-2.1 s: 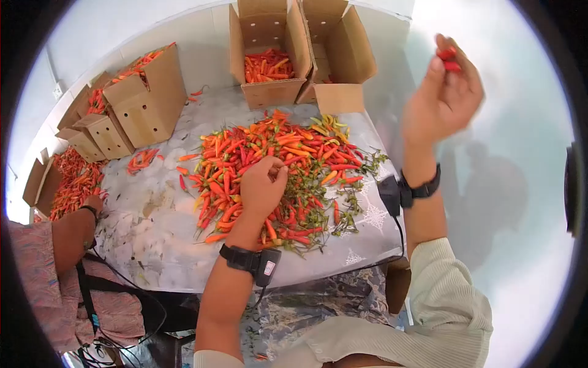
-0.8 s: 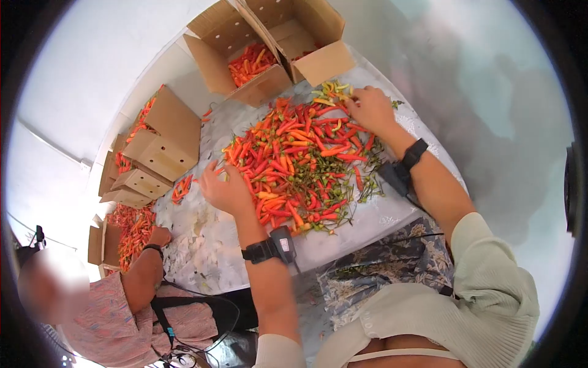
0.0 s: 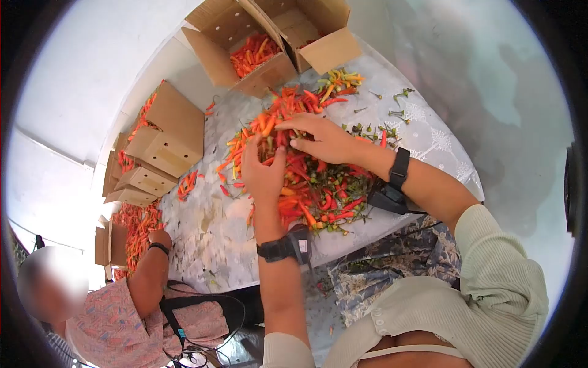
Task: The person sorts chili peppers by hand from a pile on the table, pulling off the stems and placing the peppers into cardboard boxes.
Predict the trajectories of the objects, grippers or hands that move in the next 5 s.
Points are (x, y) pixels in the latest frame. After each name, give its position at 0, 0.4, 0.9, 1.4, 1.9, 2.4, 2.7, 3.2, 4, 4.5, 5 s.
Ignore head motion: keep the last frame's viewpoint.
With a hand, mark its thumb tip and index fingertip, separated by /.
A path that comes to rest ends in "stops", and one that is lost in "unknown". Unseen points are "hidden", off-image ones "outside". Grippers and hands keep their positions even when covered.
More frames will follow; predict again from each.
pale yellow-green chili pepper: hidden (318, 162) (318, 162) (317, 154) (316, 151) (347, 79) hidden hidden hidden hidden hidden
orange chili pepper: hidden hidden hidden hidden hidden hidden hidden (317, 139) (282, 144) (281, 144) (301, 147)
small yellow chili pepper: hidden hidden hidden hidden hidden hidden hidden hidden hidden (339, 177) (319, 156)
left hand: (281, 149)/(258, 135) (289, 141)/(270, 127) (276, 143)/(263, 136) (297, 146)/(291, 144) (306, 147)/(298, 137) (299, 147)/(296, 143) (299, 147)/(296, 144) (300, 145)/(294, 141) (292, 142)/(283, 137) (290, 142)/(280, 136) (310, 150)/(302, 143)
right hand: (293, 144)/(281, 126) (317, 115)/(313, 104) (321, 137)/(317, 129) (315, 142)/(316, 137) (314, 137)/(311, 130) (355, 76)/(357, 71) (330, 129)/(332, 121) (324, 144)/(321, 136) (341, 184)/(340, 174) (340, 174)/(337, 164) (314, 147)/(303, 137)

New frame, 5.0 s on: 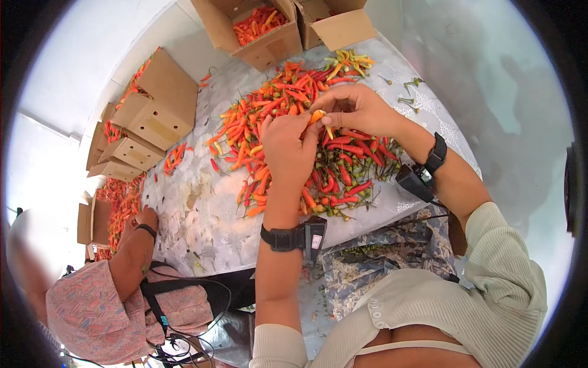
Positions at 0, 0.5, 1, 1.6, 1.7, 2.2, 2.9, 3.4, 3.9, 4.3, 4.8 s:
orange chili pepper: (316, 117) (347, 58) (352, 66) (360, 78) stops
small yellow chili pepper: (329, 132) (356, 71) hidden hidden hidden hidden hidden hidden hidden hidden hidden
handful of orange and red chili peppers: hidden hidden hidden (315, 121) (314, 121) (318, 121) (273, 124) (277, 123) (308, 115) (315, 119) (279, 113)
left hand: (318, 125)/(310, 116) (306, 118)/(301, 114) (289, 110)/(273, 100) (324, 124)/(313, 113) (323, 124)/(314, 113) (324, 125)/(320, 116) (264, 109)/(272, 112) (276, 110)/(284, 112) (315, 116)/(313, 114) (318, 121)/(315, 116) (285, 111)/(287, 107)
right hand: (324, 121)/(312, 109) (356, 59)/(355, 52) (339, 102)/(340, 95) (327, 119)/(327, 112) (326, 115)/(329, 112) (329, 116)/(329, 117) (335, 94)/(331, 79) (323, 122)/(321, 110) (320, 113)/(319, 111) (321, 107)/(325, 115) (339, 87)/(341, 81)

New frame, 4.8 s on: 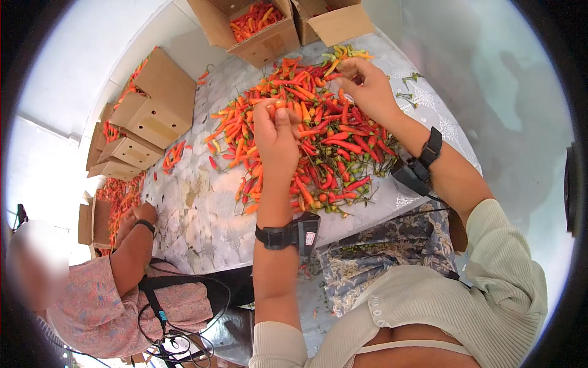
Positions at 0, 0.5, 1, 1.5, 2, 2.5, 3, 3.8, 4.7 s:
handful of orange and red chili peppers: (275, 109) (270, 117) (289, 116) (303, 120) (261, 118) (256, 119) (268, 120) (295, 121) (302, 123)
left hand: (281, 107)/(283, 103) (280, 105)/(283, 109) (302, 106)/(301, 108) (314, 119)/(311, 112) (270, 106)/(271, 102) (263, 104)/(265, 105) (280, 105)/(280, 111) (311, 111)/(301, 110) (319, 119)/(312, 113)
right hand: (335, 82)/(337, 76) (324, 131)/(318, 123) (319, 98)/(317, 95) (316, 106)/(317, 107) (337, 80)/(336, 74) (329, 123)/(312, 119) (326, 131)/(316, 123) (316, 105)/(318, 107) (319, 97)/(321, 111)

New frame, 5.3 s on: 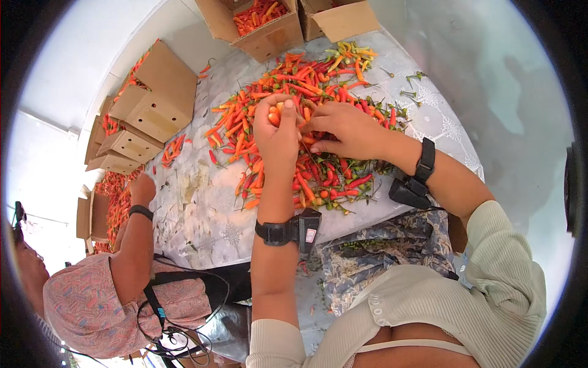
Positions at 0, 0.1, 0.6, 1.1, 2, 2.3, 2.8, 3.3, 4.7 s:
handful of orange and red chili peppers: (275, 115) (276, 115) (279, 115) (276, 115) (307, 123) (304, 121) (308, 122) (281, 116) (295, 119)
left hand: (291, 99)/(288, 99) (292, 102)/(285, 103) (295, 102)/(290, 105) (292, 99)/(286, 104) (329, 116)/(319, 113) (325, 112)/(320, 108) (325, 115)/(320, 112) (299, 101)/(295, 106) (315, 111)/(306, 112)
right hand: (315, 152)/(308, 133) (317, 149)/(312, 132) (328, 130)/(319, 125) (328, 98)/(320, 88) (320, 104)/(321, 102) (320, 101)/(326, 100) (323, 97)/(328, 107) (336, 81)/(341, 67) (321, 113)/(319, 104)

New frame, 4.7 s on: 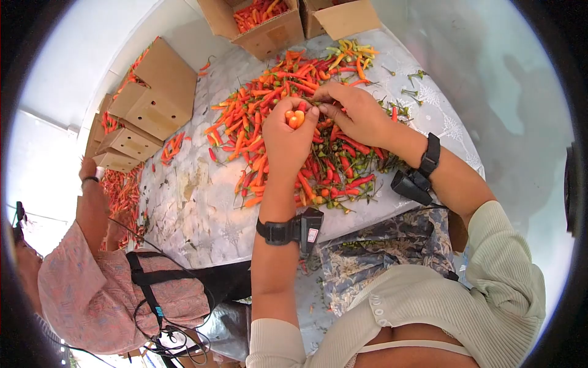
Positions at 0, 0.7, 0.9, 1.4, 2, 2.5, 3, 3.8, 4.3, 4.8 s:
handful of orange and red chili peppers: (296, 116) (304, 117) (306, 117) (308, 117) (295, 113) (288, 112) (290, 111) (284, 111) (288, 111) (306, 113)
left hand: (316, 108)/(306, 109) (330, 113)/(316, 104) (330, 113)/(316, 104) (327, 114)/(319, 107) (315, 103)/(309, 105) (309, 100)/(296, 104) (309, 98)/(301, 107) (301, 97)/(291, 104) (307, 97)/(294, 105) (326, 108)/(310, 103)
right hand: (322, 110)/(320, 101) (325, 94)/(325, 95) (323, 96)/(322, 98) (323, 102)/(326, 101) (334, 85)/(339, 74) (324, 134)/(325, 123) (327, 135)/(331, 127) (318, 161)/(315, 143) (323, 122)/(315, 114) (329, 88)/(321, 85)

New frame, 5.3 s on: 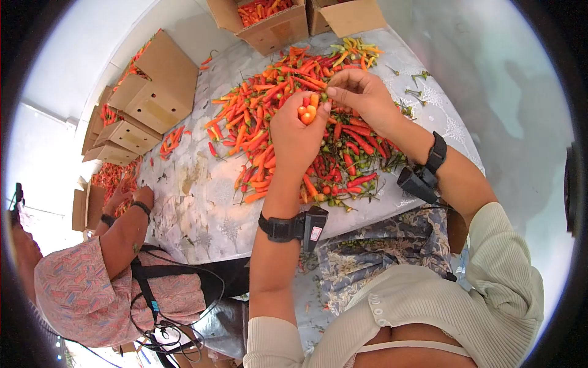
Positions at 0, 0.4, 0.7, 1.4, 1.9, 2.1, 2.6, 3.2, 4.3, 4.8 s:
handful of orange and red chili peppers: (309, 109) (292, 106) (294, 107) (310, 110) (315, 112) (301, 107) (283, 107) (285, 107) (313, 111) (307, 110)
left hand: (329, 103)/(313, 99) (311, 92)/(298, 97) (314, 94)/(301, 98) (332, 108)/(317, 103) (335, 111)/(321, 105) (321, 98)/(308, 101) (303, 91)/(290, 97) (304, 92)/(294, 98) (330, 107)/(322, 101) (324, 103)/(316, 102)
right hand: (328, 93)/(328, 85) (322, 141)/(320, 120) (325, 146)/(323, 135) (334, 84)/(332, 83) (327, 91)/(329, 87) (338, 80)/(343, 69) (325, 135)/(321, 122) (333, 88)/(335, 81) (328, 93)/(330, 96) (341, 79)/(348, 77)

